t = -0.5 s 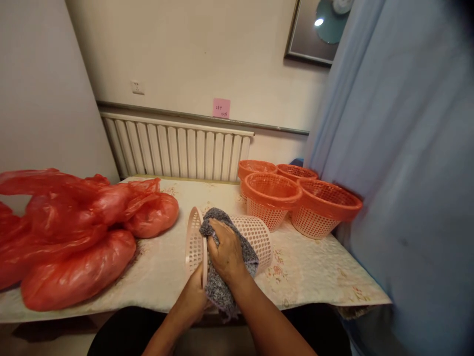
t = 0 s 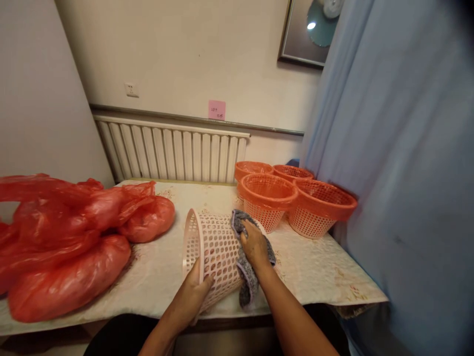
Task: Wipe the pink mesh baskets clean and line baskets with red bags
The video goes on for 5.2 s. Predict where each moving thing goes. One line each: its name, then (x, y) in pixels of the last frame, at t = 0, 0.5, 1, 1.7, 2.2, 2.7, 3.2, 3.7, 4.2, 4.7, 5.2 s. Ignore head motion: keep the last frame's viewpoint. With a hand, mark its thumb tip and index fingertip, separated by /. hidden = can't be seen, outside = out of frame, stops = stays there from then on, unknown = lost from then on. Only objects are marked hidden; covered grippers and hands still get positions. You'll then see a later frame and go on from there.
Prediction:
pink mesh basket: (222, 252) (219, 250) (223, 244) (223, 248) (219, 251) (222, 246) (223, 244) (221, 247) (223, 249) (220, 249) (223, 242)
gray cleaning cloth: (250, 259) (250, 265) (214, 271) (220, 264) (254, 259) (243, 265) (214, 274) (218, 267) (222, 269) (253, 261) (225, 270)
left hand: (214, 272)/(214, 248) (211, 279)/(217, 264) (209, 287)/(217, 275) (211, 276)/(211, 248) (211, 272)/(212, 254) (210, 272)/(213, 257) (206, 284)/(213, 270) (212, 299)/(219, 281) (211, 267)/(212, 247) (209, 270)/(211, 253) (209, 271)/(214, 257)
right hand: (244, 234)/(239, 220) (254, 252)/(259, 238) (209, 268)/(200, 248) (210, 247)/(204, 229) (255, 235)/(252, 221) (241, 270)/(241, 252) (208, 267)/(198, 249) (209, 242)/(205, 225) (217, 250)/(210, 232) (262, 233)/(261, 224) (222, 277)/(219, 257)

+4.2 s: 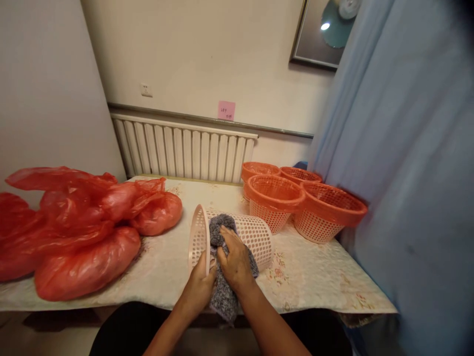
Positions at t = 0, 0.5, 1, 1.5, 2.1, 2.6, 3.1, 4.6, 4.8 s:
gray cleaning cloth: (228, 265) (258, 260) (231, 266) (221, 263) (224, 267) (225, 256) (233, 249) (259, 267) (257, 270)
left hand: (218, 262)/(219, 244) (215, 265)/(217, 249) (215, 266)/(220, 253) (214, 281)/(220, 266) (216, 272)/(217, 247) (218, 271)/(217, 262) (212, 264)/(211, 259) (214, 266)/(215, 259) (212, 258)/(209, 247)
right hand: (223, 246)/(217, 228) (268, 233)/(267, 224) (228, 273)/(225, 253) (215, 230)/(211, 215) (221, 254)/(215, 234) (217, 263)/(214, 244) (230, 250)/(223, 234) (271, 248)/(269, 248) (270, 251)/(268, 249)

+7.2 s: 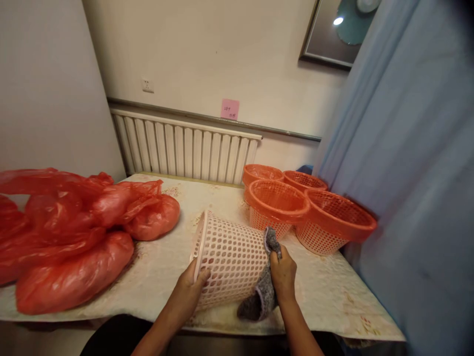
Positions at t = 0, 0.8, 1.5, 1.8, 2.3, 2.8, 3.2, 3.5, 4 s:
gray cleaning cloth: (264, 283) (223, 275) (266, 282) (255, 274) (222, 271) (223, 270) (253, 271) (259, 276) (222, 270)
left hand: (210, 266)/(212, 256) (206, 281)/(210, 267) (206, 286)/(211, 276) (206, 285)/(211, 274) (209, 296)/(214, 280) (211, 279)/(213, 260) (212, 271)/(214, 256) (212, 272)/(214, 258) (209, 276)/(213, 258)
right hand: (276, 251)/(272, 244) (216, 245)/(211, 227) (278, 248)/(274, 245) (251, 273)/(252, 253) (214, 248)/(210, 230) (218, 252)/(213, 233) (256, 239)/(253, 227) (270, 249)/(269, 239) (218, 278)/(212, 255)

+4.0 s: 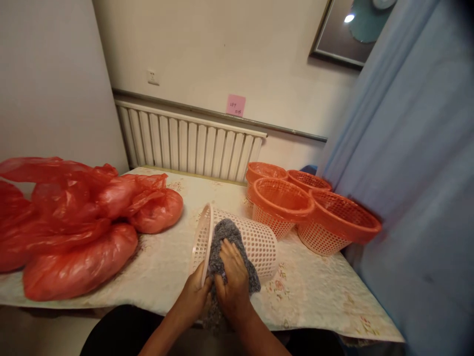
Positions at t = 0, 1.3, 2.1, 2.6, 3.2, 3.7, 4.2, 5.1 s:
gray cleaning cloth: (228, 265) (262, 268) (226, 269) (225, 268) (262, 267) (244, 270) (224, 267) (259, 266)
left hand: (215, 271)/(218, 253) (218, 269)/(219, 254) (214, 283)/(219, 265) (215, 283)/(218, 261) (216, 270)/(218, 251) (216, 270)/(220, 253) (214, 289)/(219, 267) (217, 271)/(221, 257)
right hand: (224, 273)/(218, 250) (269, 237)/(267, 228) (222, 263)/(216, 241) (222, 258)/(216, 234) (270, 238)/(268, 229) (242, 275)/(244, 255) (221, 246)/(215, 227) (265, 234)/(263, 225)

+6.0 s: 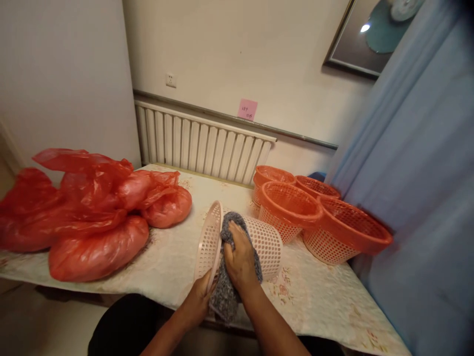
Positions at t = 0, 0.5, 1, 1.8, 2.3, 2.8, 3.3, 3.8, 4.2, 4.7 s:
gray cleaning cloth: (233, 267) (236, 262) (266, 267) (232, 265) (234, 262) (265, 263) (253, 264) (237, 267) (240, 263) (262, 265)
left hand: (221, 281)/(228, 264) (225, 266)/(229, 246) (226, 269)/(230, 255) (221, 277)/(227, 261) (226, 269)/(228, 245) (228, 264)/(230, 248) (227, 263)/(231, 250) (226, 293)/(234, 278) (228, 269)/(231, 250) (228, 271)/(231, 259)
right hand: (231, 245)/(226, 225) (234, 249)/(228, 227) (277, 241)/(275, 229) (230, 251)/(227, 227) (234, 249)/(230, 225) (276, 240)/(274, 228) (249, 272)/(250, 251) (235, 245)/(230, 224) (234, 249)/(230, 227) (268, 241)/(265, 224)

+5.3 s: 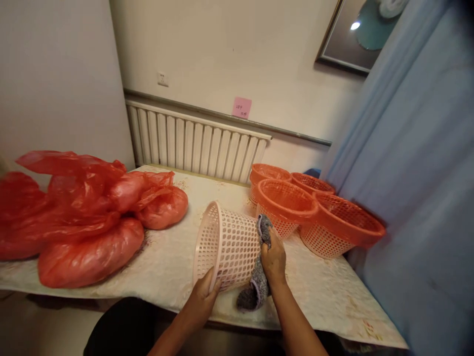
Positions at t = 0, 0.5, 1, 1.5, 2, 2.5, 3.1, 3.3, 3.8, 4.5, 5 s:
pink mesh basket: (228, 247) (227, 249) (226, 246) (220, 236) (218, 229) (215, 230) (212, 232) (211, 233) (214, 235) (215, 237) (218, 236)
gray cleaning cloth: (258, 269) (258, 269) (258, 270) (255, 266) (256, 262) (252, 266) (210, 253) (213, 247) (214, 250) (219, 252) (261, 267)
left hand: (222, 277)/(227, 263) (222, 280)/(228, 265) (226, 268)/(230, 256) (217, 250)/(224, 239) (212, 240)/(221, 235) (208, 245)/(217, 242) (207, 248)/(218, 247) (207, 249)/(216, 253) (211, 259)/(220, 257) (213, 262)/(225, 245) (211, 265)/(225, 248)
right hand: (267, 244)/(267, 227) (268, 246)/(269, 228) (267, 246)/(267, 228) (265, 245)/(267, 228) (266, 247)/(270, 231) (260, 254)/(265, 238) (220, 235)/(218, 214) (221, 217)/(216, 203) (223, 229)/(221, 210) (229, 237)/(224, 215) (274, 247)/(277, 236)

